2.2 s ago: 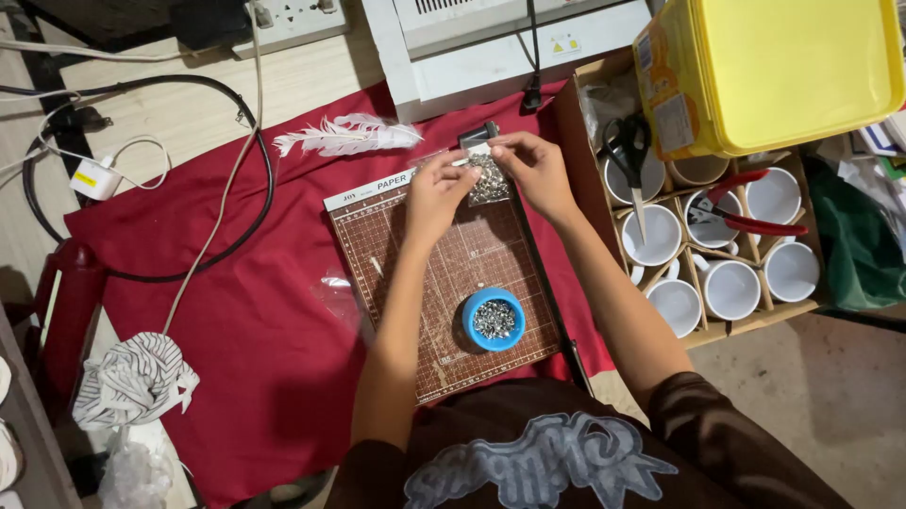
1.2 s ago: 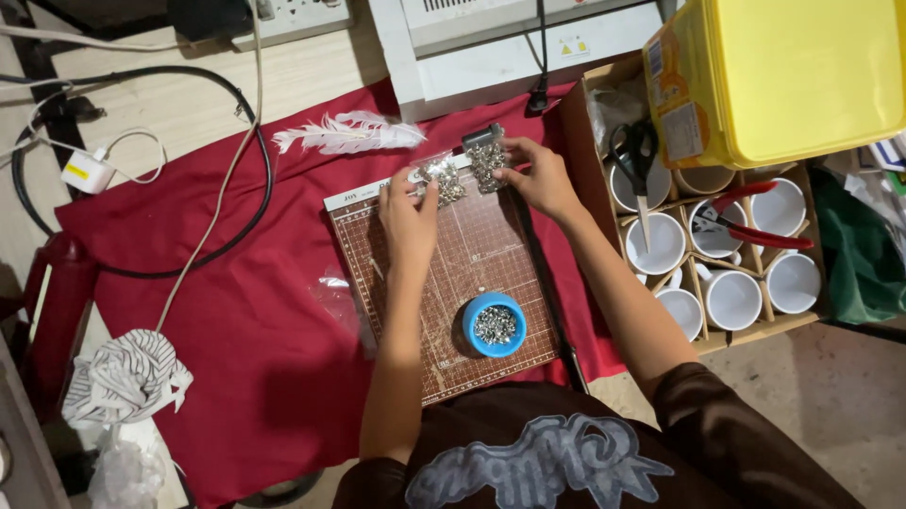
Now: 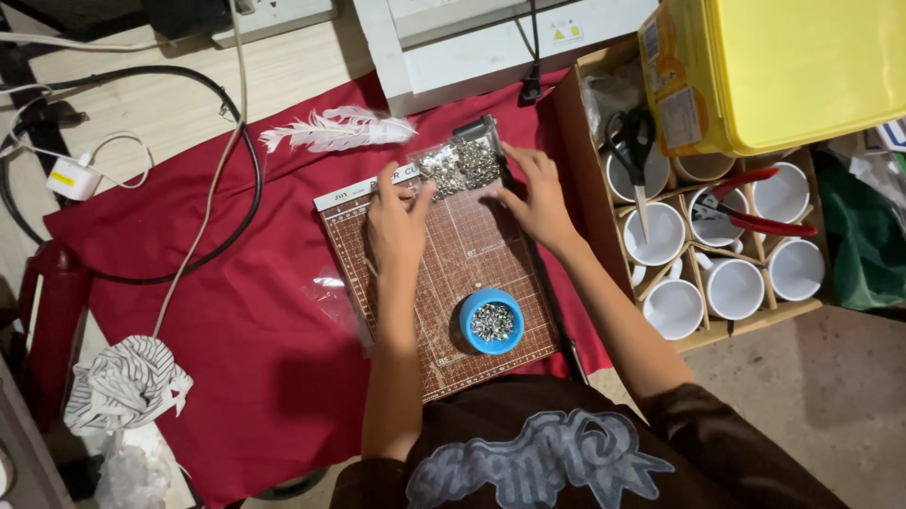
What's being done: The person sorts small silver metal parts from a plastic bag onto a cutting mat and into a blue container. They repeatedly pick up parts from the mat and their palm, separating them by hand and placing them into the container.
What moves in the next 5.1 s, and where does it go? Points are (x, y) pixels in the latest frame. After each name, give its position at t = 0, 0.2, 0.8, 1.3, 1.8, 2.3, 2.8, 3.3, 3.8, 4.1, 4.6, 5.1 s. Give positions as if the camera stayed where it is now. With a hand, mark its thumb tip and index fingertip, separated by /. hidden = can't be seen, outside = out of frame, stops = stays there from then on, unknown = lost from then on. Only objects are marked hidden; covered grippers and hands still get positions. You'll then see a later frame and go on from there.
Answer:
empty clear plastic bag: (335, 301) (335, 301) (335, 301) (335, 301) (335, 301) (335, 301) (333, 346) (386, 368) (366, 373) (356, 415) stops
left hand: (431, 184)/(392, 165) (457, 211)/(400, 163) (443, 203)/(400, 173) (340, 277)/(333, 265) (346, 354)/(318, 341) (356, 328)/(351, 330) (319, 347)/(320, 342) (378, 337)/(340, 322) (393, 334)/(381, 310) (407, 329)/(400, 303) (438, 313)/(449, 292) (419, 313)/(447, 287)
right hand: (492, 195)/(506, 144) (514, 254)/(514, 224) (511, 321)/(502, 280) (502, 310)/(504, 288) (525, 335)/(532, 320) (532, 365)/(540, 352) (538, 354)/(540, 342) (531, 355)/(532, 343) (517, 348)/(510, 337) (502, 317)/(494, 301) (498, 314)/(490, 309) (503, 326)/(492, 318)

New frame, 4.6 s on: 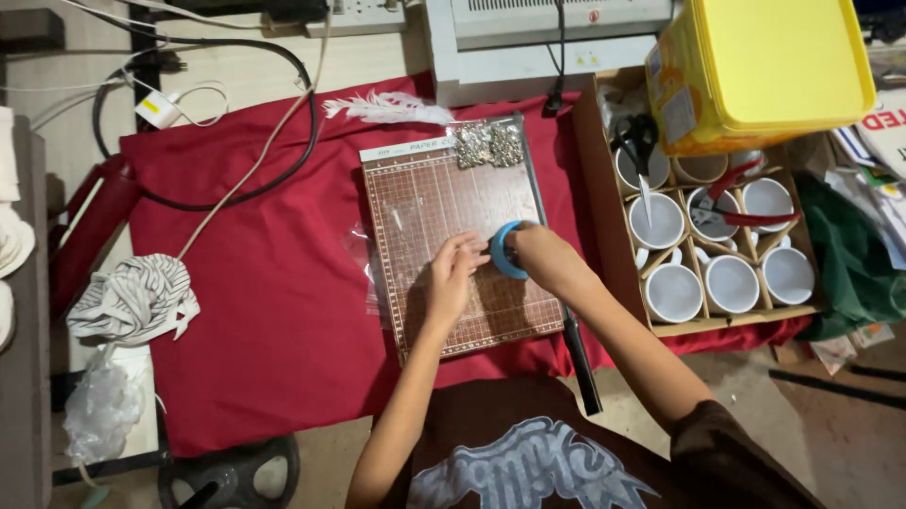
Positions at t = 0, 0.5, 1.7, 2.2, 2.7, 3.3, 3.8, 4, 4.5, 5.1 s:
handful of small silver metal parts: hidden hidden (451, 260) (409, 258) (389, 259) (406, 257) (430, 260) (443, 262) (446, 251) (452, 242)
left hand: (465, 246)/(476, 235) (450, 231)/(476, 217) (451, 226)/(477, 210) (410, 225)/(423, 202) (373, 223)/(404, 200) (399, 224)/(423, 203) (423, 226)/(452, 211) (439, 231)/(466, 215) (441, 218)/(467, 203) (444, 212)/(446, 218)
right hand: (519, 250)/(513, 248) (524, 254)/(515, 247) (470, 256)/(447, 240) (492, 282)/(512, 237) (485, 256)/(504, 228) (489, 232)/(503, 228) (508, 232)/(505, 225) (507, 228)/(502, 223) (507, 219)/(501, 209) (453, 248)/(439, 233)

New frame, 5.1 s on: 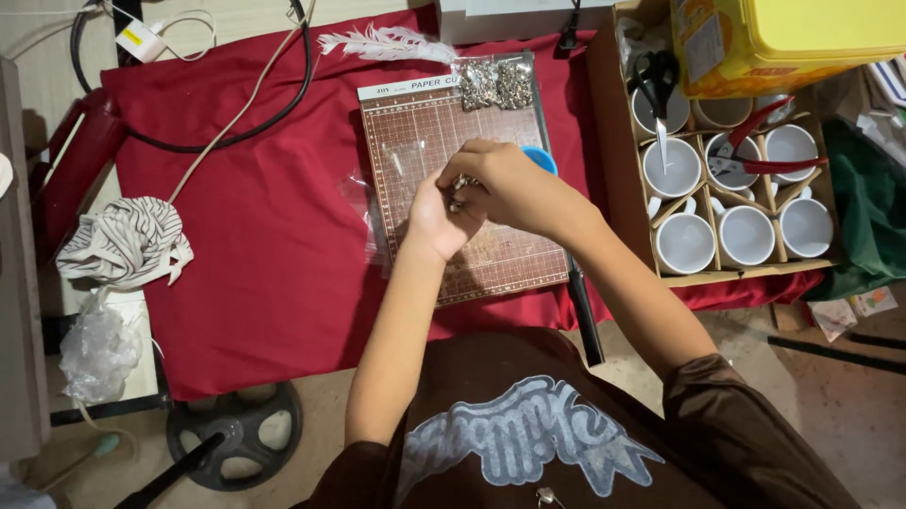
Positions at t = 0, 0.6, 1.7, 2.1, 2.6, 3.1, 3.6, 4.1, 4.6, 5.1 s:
handful of small silver metal parts: (460, 195) (451, 194) (432, 213) (439, 215) (423, 209) (427, 205) (426, 199) (427, 201) (421, 202) (409, 200)
left hand: (451, 164)/(453, 170) (445, 166)/(462, 165) (423, 186)/(443, 174) (433, 186)/(454, 174) (412, 182)/(433, 168) (417, 178)/(441, 164) (413, 172)/(435, 154) (414, 173)/(442, 151) (409, 174)/(437, 151) (397, 173)/(421, 150)
right hand: (463, 199)/(448, 182) (479, 161)/(472, 145) (443, 235)/(442, 212) (454, 222)/(454, 206) (485, 233)/(485, 225) (448, 215)/(451, 201) (480, 234)/(485, 228) (454, 217)/(461, 199) (460, 215)/(464, 205) (513, 208)/(516, 203)

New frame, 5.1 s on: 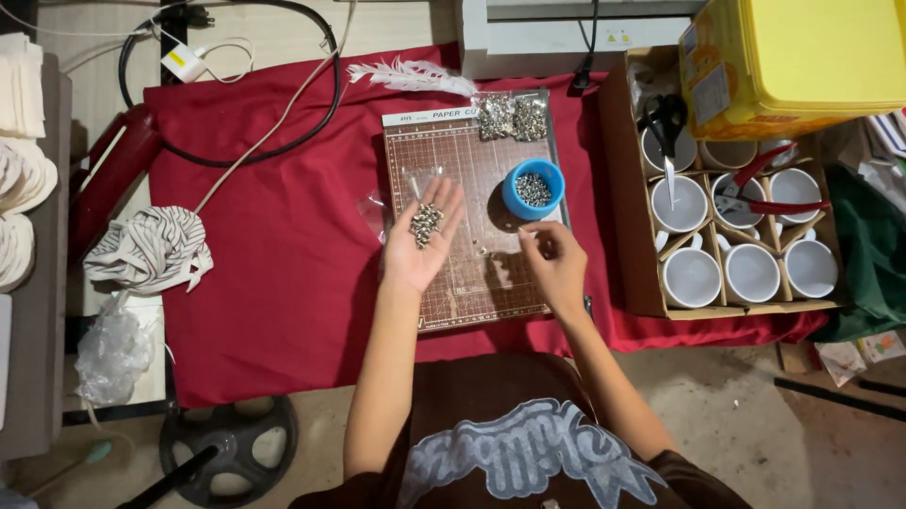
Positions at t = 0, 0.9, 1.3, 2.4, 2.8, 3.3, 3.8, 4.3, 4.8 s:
handful of small silver metal parts: (425, 223) (448, 229) (450, 230) (450, 234) (449, 232) (432, 225) (445, 231) stops
left hand: (414, 198)/(438, 178) (439, 206)/(469, 185) (437, 205)/(469, 184) (443, 211)/(472, 191) (442, 209)/(475, 189) (425, 201)/(453, 179) (436, 206)/(469, 188) (444, 210)/(473, 188) (438, 205)/(466, 186)
right hand: (522, 235)/(526, 231) (462, 243)/(466, 228) (465, 245)/(472, 235) (468, 231)/(477, 220) (479, 224)/(484, 213) (494, 240)/(497, 233) (480, 243)/(482, 228) (478, 234)/(480, 220) (491, 261)/(495, 249)

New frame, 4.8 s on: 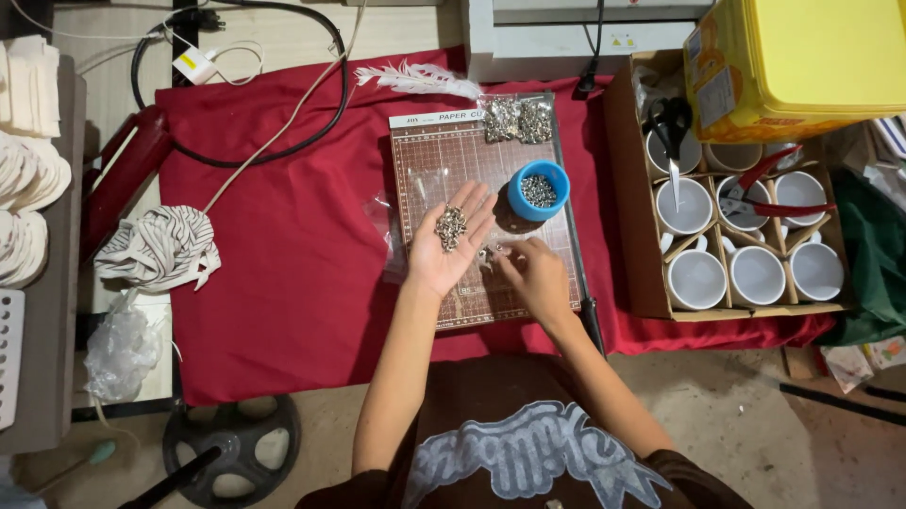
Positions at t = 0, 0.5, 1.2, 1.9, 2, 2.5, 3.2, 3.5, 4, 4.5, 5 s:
right hand: (496, 258)/(501, 247) (475, 237)/(482, 225) (490, 239)/(493, 228) (471, 232)/(475, 216) (469, 230)/(473, 217) (500, 241)/(504, 237) (482, 227)/(486, 220) (498, 245)/(502, 239) (457, 239)/(461, 227) (482, 227)/(483, 218) (473, 241)/(477, 225)

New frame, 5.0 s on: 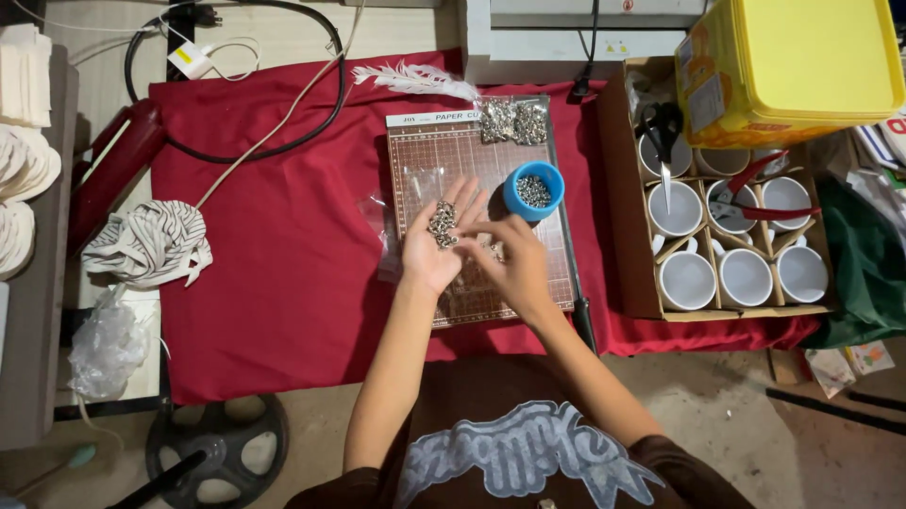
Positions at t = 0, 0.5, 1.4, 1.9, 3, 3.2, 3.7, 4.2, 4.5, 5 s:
right hand: (470, 240)/(474, 224) (465, 249)/(472, 236) (455, 246)/(459, 233) (489, 248)/(493, 243) (451, 250)/(456, 239) (462, 246)/(467, 237) (488, 239)/(494, 237) (488, 244)/(491, 240) (501, 240)/(507, 237) (459, 236)/(463, 221)

